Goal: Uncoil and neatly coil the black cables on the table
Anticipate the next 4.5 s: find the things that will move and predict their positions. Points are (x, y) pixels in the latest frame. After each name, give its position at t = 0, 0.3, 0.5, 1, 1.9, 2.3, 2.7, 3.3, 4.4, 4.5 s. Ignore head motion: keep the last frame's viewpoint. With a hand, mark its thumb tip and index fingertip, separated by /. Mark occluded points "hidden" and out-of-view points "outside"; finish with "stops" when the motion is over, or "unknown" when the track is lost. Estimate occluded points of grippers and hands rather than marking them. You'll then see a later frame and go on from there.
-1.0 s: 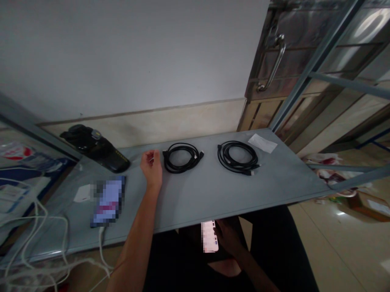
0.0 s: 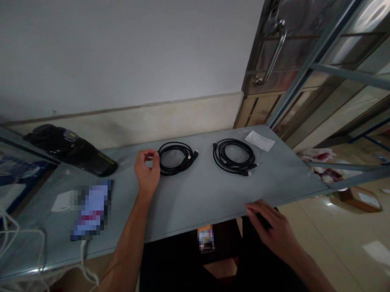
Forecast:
black cable: (234, 156) (234, 156) (234, 153) (237, 148) (230, 157) (233, 155) (235, 152) (243, 140) (239, 158) (239, 157)
black cable: (234, 157) (234, 157) (234, 157) (234, 157) (234, 157) (234, 157) (234, 157) (234, 157) (238, 165) (239, 165)
left hand: (157, 153)/(156, 153) (161, 156)/(160, 156) (162, 156)/(161, 155) (163, 155)/(163, 155) (160, 156)/(159, 155) (161, 156)/(160, 155) (161, 156)/(161, 155) (161, 156)/(161, 155) (229, 143)/(232, 151) (238, 150)/(233, 152)
right hand: (248, 213)/(242, 208) (231, 170)/(235, 157) (226, 166)/(231, 163) (243, 145)/(243, 150) (231, 153)/(226, 152) (216, 171)/(217, 164) (227, 160)/(227, 161) (263, 124)/(254, 141) (259, 160)/(253, 157) (260, 159)/(255, 152)

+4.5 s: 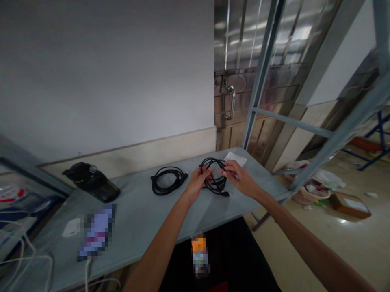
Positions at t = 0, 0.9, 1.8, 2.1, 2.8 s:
black cable: (214, 173) (215, 173) (212, 159) (206, 177) (208, 175)
black cable: (215, 178) (212, 175) (209, 173) (208, 176) (209, 178)
left hand: (211, 167)/(211, 170) (199, 166)/(203, 162) (195, 167)/(196, 165) (199, 170)/(198, 165) (198, 169)/(200, 165)

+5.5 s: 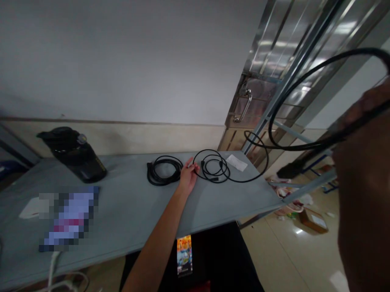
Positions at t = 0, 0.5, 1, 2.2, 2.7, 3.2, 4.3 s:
black cable: (268, 147) (277, 160) (302, 198) (189, 202) (213, 217) (206, 218) (166, 164)
left hand: (197, 165)/(194, 160) (217, 177)/(217, 170) (213, 205)/(217, 200) (190, 204)/(189, 199) (112, 231)/(128, 217) (119, 240)/(139, 227) (165, 158)/(161, 162)

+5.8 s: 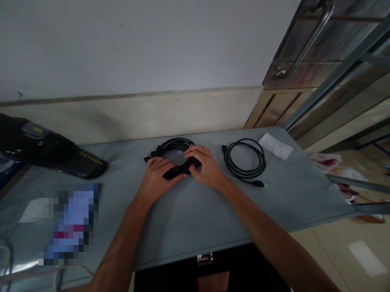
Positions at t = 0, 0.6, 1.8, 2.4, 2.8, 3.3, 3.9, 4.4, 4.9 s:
black cable: (244, 160) (244, 160) (245, 157) (232, 145) (174, 149) (192, 133) (238, 168) (213, 131) (168, 153)
left hand: (187, 175)/(178, 172) (177, 165)/(172, 160) (145, 150)/(149, 156) (145, 155)/(151, 159) (145, 156)/(157, 161) (111, 152)/(109, 162) (101, 154)/(95, 161) (116, 153)/(120, 146) (133, 150)/(143, 146)
right hand: (193, 166)/(185, 160) (204, 160)/(194, 150) (227, 171)/(236, 167) (222, 152)/(218, 158) (152, 167)/(160, 161) (232, 134)/(215, 135) unknown

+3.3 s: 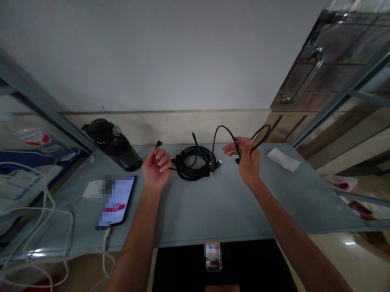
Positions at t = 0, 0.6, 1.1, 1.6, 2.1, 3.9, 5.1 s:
black cable: (196, 161) (196, 161) (196, 161) hidden hidden hidden (206, 167)
black cable: (216, 140) (253, 167) (234, 138) (193, 154) (197, 153) (198, 159) (206, 165)
coiled black cable bundle: (196, 164) (196, 164) (196, 164) (196, 164) (196, 164) (196, 164) (206, 169)
left hand: (157, 148)/(155, 155) (149, 150)/(145, 154) (156, 151)/(162, 145) (168, 150)/(176, 147) (176, 151)/(184, 146) (187, 154)/(175, 143) (180, 152)/(181, 152)
right hand: (248, 140)/(233, 142) outside (337, 140)/(297, 142) (179, 174)/(181, 168) (187, 171)/(188, 167) (183, 184)/(191, 171) (205, 188)/(205, 180)

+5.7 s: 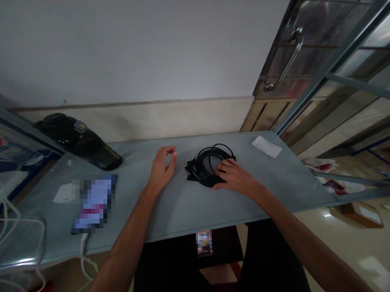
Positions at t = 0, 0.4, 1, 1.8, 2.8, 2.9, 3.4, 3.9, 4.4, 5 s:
black cable: (213, 166) (213, 166) (213, 164) (213, 164) (210, 166) (212, 166) (237, 160) stops
black cable: (214, 164) (213, 165) (214, 163) (214, 163) (210, 163) (213, 162) (238, 157) (242, 155) (260, 140) (297, 89)
coiled black cable bundle: (211, 169) (213, 168) (213, 166) (213, 166) (210, 168) (211, 169) (236, 162) stops
left hand: (177, 155)/(178, 148) (214, 184)/(210, 174) (202, 170)/(206, 162) (172, 150)/(178, 150) (190, 161)/(189, 161) (189, 161)/(189, 161) (189, 162)/(190, 162) (188, 161)/(189, 162) (187, 161)/(188, 161) (192, 166)/(191, 160)
right hand: (213, 190)/(215, 176) (215, 186)/(216, 177) (216, 248)/(210, 237) (212, 244)/(211, 235) (197, 181)/(203, 171) (201, 180)/(208, 174) (225, 170)/(232, 169) (238, 153)/(238, 157) (285, 119)/(269, 141) unknown

